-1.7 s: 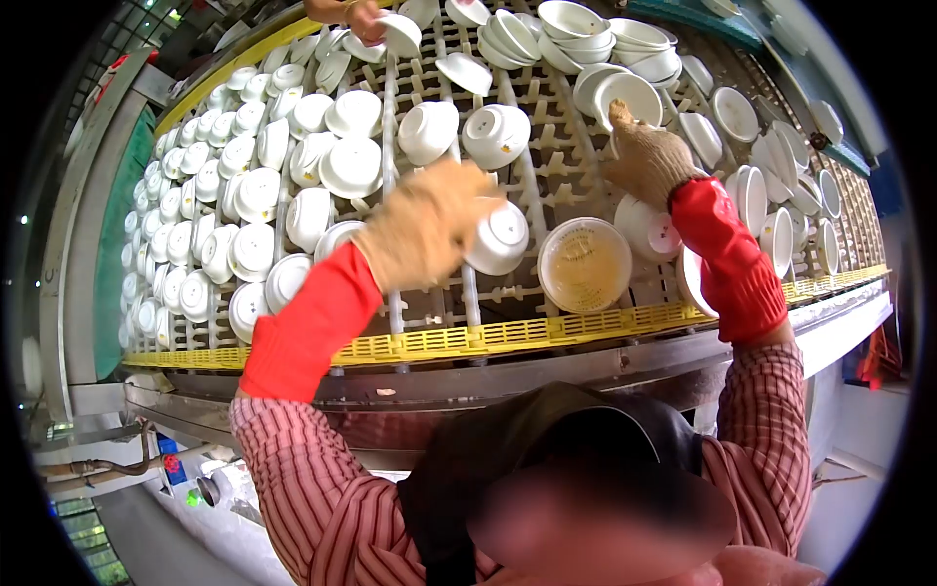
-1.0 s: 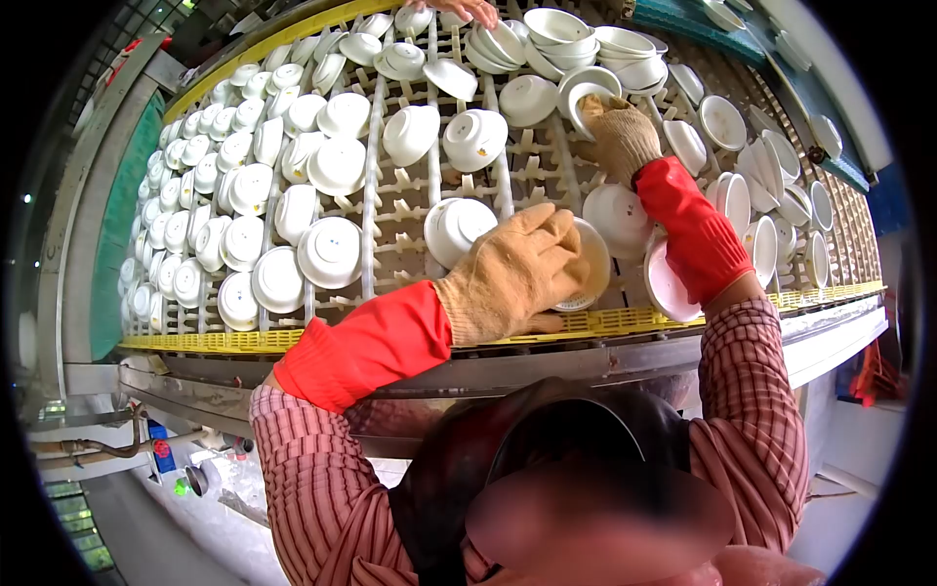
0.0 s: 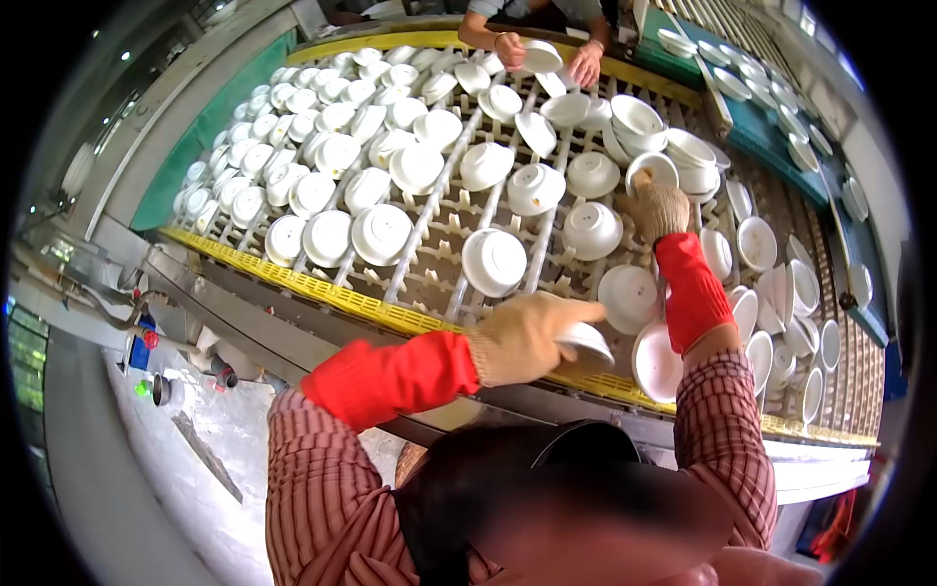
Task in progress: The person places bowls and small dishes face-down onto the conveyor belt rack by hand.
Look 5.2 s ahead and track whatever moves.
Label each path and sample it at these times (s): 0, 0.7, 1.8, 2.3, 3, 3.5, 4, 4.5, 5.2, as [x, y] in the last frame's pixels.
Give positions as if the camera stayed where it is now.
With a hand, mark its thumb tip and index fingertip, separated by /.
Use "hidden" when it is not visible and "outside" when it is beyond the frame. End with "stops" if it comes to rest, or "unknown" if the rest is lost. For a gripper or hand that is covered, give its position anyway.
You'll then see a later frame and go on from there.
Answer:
stained translucent plastic bowl: [583, 343] [377, 241] [483, 258] [526, 282] [580, 300] [599, 315] [733, 310] hidden hidden
white bowl: [651, 176] [556, 159] [598, 227] stops
small white dish: hidden hidden hidden hidden [578, 272] [561, 313] [501, 219] [432, 268] [410, 263]
left hand: [573, 346]/[593, 309] [362, 232]/[361, 221] [486, 239]/[479, 234] [535, 256]/[529, 249] [574, 287]/[578, 249] [558, 315]/[580, 278] [483, 220]/[499, 181] [447, 288]/[447, 255] [642, 321]/[664, 286]
right hand: [621, 198]/[642, 186] [574, 137]/[556, 142] [483, 247]/[486, 216] [522, 294]/[564, 229] [579, 279]/[589, 265] [578, 330]/[592, 305] [758, 333]/[735, 316] [833, 470]/[830, 440] [712, 287]/[732, 265]

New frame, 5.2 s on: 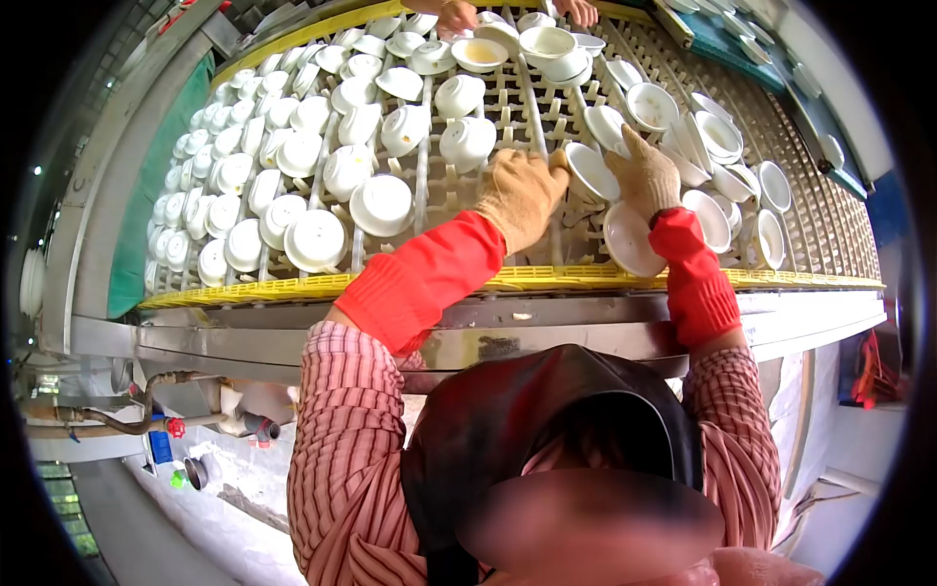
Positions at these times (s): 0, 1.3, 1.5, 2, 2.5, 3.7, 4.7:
white bowl: [530, 179] [461, 207] [445, 211] stops
white bowl: [590, 171] [533, 191] [533, 191] [533, 191] [533, 191] hidden hidden
white bowl: hidden [649, 166] [606, 141] [581, 153] stops
shallow white bowl: [634, 239] [634, 239] [634, 239] [634, 239] [634, 239] [610, 206] [591, 209]
white bowl: [651, 105] [651, 105] [651, 105] [651, 105] [655, 108] [601, 124] [601, 124]
left hand: [541, 210]/[549, 169] [476, 163]/[467, 161] [468, 168]/[451, 146] [562, 127]/[555, 111] [649, 193]/[638, 170] [627, 172]/[616, 183] [608, 147]/[584, 133]
right hand: [609, 155]/[626, 128] [650, 150]/[647, 128] [639, 126]/[636, 109] [683, 141]/[674, 114] [669, 139]/[666, 109] [714, 132]/[726, 117] [740, 197]/[739, 190]

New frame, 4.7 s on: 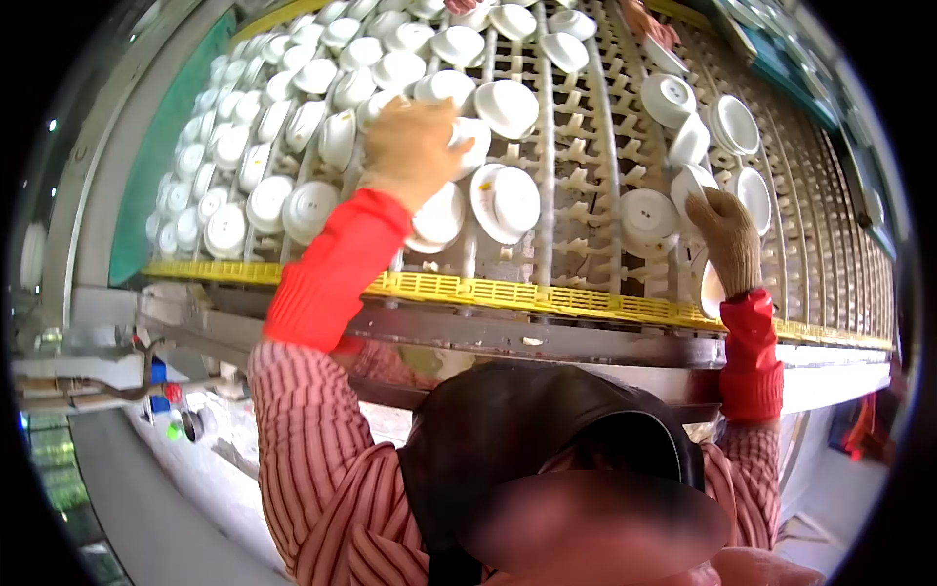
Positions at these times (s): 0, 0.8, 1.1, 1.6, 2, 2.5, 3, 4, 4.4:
white bowl with food stains: [712, 286] [703, 250] [710, 262] [707, 246] [644, 193] [627, 199] [627, 199] [627, 199] hidden
white bowl: [690, 141] [690, 141] [690, 141] [690, 141] [690, 141] [695, 141] [600, 75] [573, 83] [573, 83]
translucent plastic bowl: hidden [752, 202] [752, 202] [752, 202] [752, 202] [753, 198] [765, 230] [766, 204] [771, 211]
shallow white bowl: hidden [737, 126] [737, 126] [737, 126] [737, 126] [737, 126] [737, 126] [743, 129] [697, 99]
left hand: [470, 134]/[444, 120] [337, 128]/[342, 100] [332, 124]/[340, 99] [359, 163]/[345, 136] [478, 137]/[471, 118] [696, 138]/[680, 125] [606, 47]/[595, 51] [736, 154]/[725, 137] [700, 73]/[692, 62]
right hand: [687, 202]/[695, 193] [695, 244]/[709, 191] [695, 271]/[725, 216] [689, 264]/[702, 240] [708, 181]/[697, 161] [730, 213]/[741, 218] [778, 207]/[767, 204] [768, 200]/[761, 213] [784, 197]/[767, 205]

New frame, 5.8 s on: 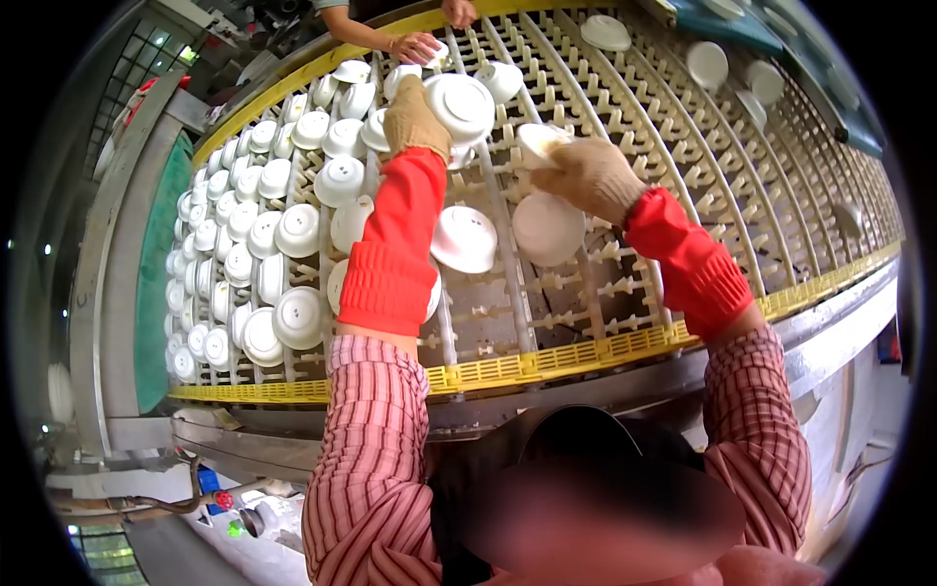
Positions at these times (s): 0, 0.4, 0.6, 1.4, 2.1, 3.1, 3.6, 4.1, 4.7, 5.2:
shallow white bowl: [458, 108] [434, 129] [447, 136] hidden hidden hidden hidden hidden hidden hidden
white bowl: [545, 145] [596, 142] [592, 165] stops
white bowl: hidden hidden hidden hidden [812, 120] [733, 74] [716, 114] [743, 214] [719, 242] [613, 264]
left hand: [442, 108]/[422, 79] [504, 114]/[477, 119] [482, 169]/[464, 157] [664, 296]/[636, 290] [699, 247]/[681, 249] [687, 234]/[669, 231] [735, 225]/[713, 180] [755, 255]/[753, 234] [728, 239]/[724, 215] [749, 277]/[760, 242]
right hand: [536, 179]/[552, 169] [619, 113]/[607, 127] [676, 156]/[674, 162] [732, 246]/[726, 246] [814, 128]/[805, 133] [742, 71]/[728, 48] [716, 106]/[693, 80] [759, 204]/[723, 164] [785, 272]/[769, 209] [770, 303]/[761, 269]

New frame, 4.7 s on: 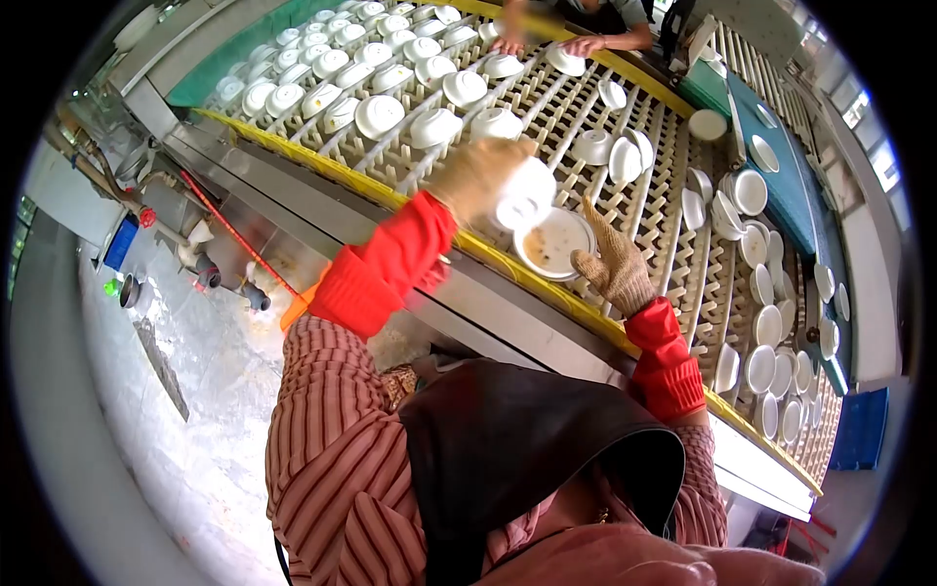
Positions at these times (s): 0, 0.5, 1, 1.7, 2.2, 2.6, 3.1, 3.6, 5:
white bowl: [523, 192] [443, 165] stops
white bowl with food stains: [555, 243] [554, 238] [593, 126] [545, 140] stops
shallow white bowl: hidden hidden [575, 246] [529, 193] [514, 163] stops
white bowl: hidden hidden hidden [727, 208] [723, 220] [645, 262] [578, 188] stops
small white dish: hidden hidden hidden hidden hidden [646, 291] [630, 269] [547, 230] [561, 230]
white bowl: hidden hidden hidden hidden hidden [701, 237] [701, 237] [701, 214] [655, 220]
left hand: [516, 173]/[519, 153] [521, 216]/[545, 193] [545, 251]/[547, 231] [557, 147]/[552, 161] [558, 165]/[551, 154] [647, 303]/[648, 257] [639, 268]/[635, 259] [582, 199]/[570, 182] [571, 175]/[543, 169]
right hand: [574, 255]/[592, 202] [542, 267]/[549, 233] [589, 143]/[603, 124] [717, 210]/[740, 207] [706, 215]/[718, 221] [657, 243]/[662, 220] [656, 222]/[676, 205] [687, 237]/[704, 220] [726, 200]/[718, 193]

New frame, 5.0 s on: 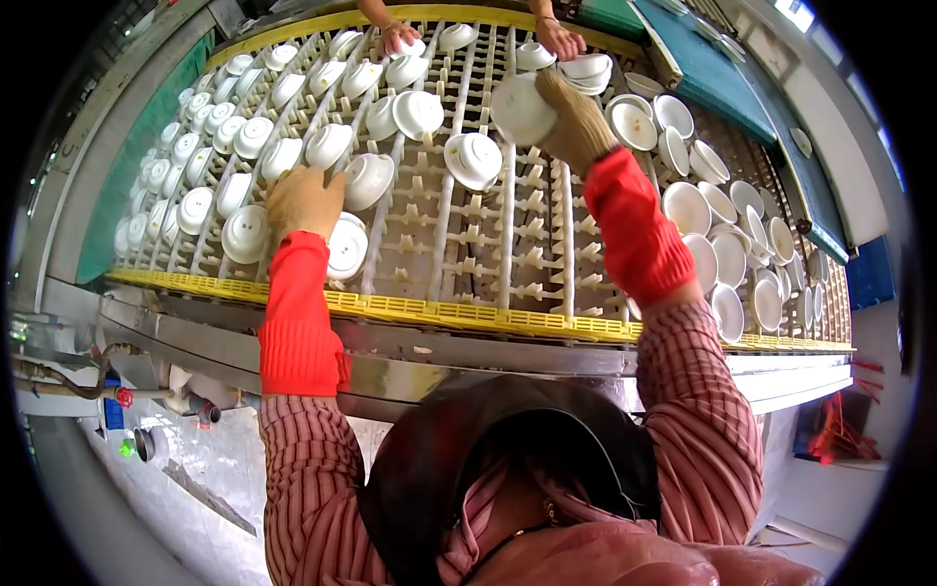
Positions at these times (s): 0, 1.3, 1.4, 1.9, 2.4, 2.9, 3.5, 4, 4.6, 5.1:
white bowl: hidden [554, 216] [551, 215] [497, 215] [410, 189] stops
white bowl: hidden hidden [685, 209] [677, 213] [571, 186] [485, 247] stops
shallow white bowl: hidden hidden [686, 273] [686, 273] [686, 273] [686, 273] [691, 280] [481, 232] [400, 260] [400, 260]
white bowl: hidden hidden hidden hidden hidden [719, 207] [720, 258] [715, 257] [562, 156] [550, 169]
left hand: [342, 176]/[319, 185] [553, 266]/[552, 237] [552, 264]/[548, 241] [514, 172]/[500, 172] [419, 159]/[398, 167] [629, 282]/[637, 243] [678, 302]/[680, 283] [496, 202]/[479, 184] [599, 234]/[569, 199] [579, 212]/[560, 179]
right hand: [538, 90]/[528, 87] [620, 181]/[632, 161] [649, 177]/[670, 158] [651, 216]/[672, 175] [591, 182]/[588, 161] [682, 219]/[701, 191] [708, 231]/[716, 219] [727, 235]/[721, 209] [618, 145]/[606, 112] [653, 167]/[663, 165]

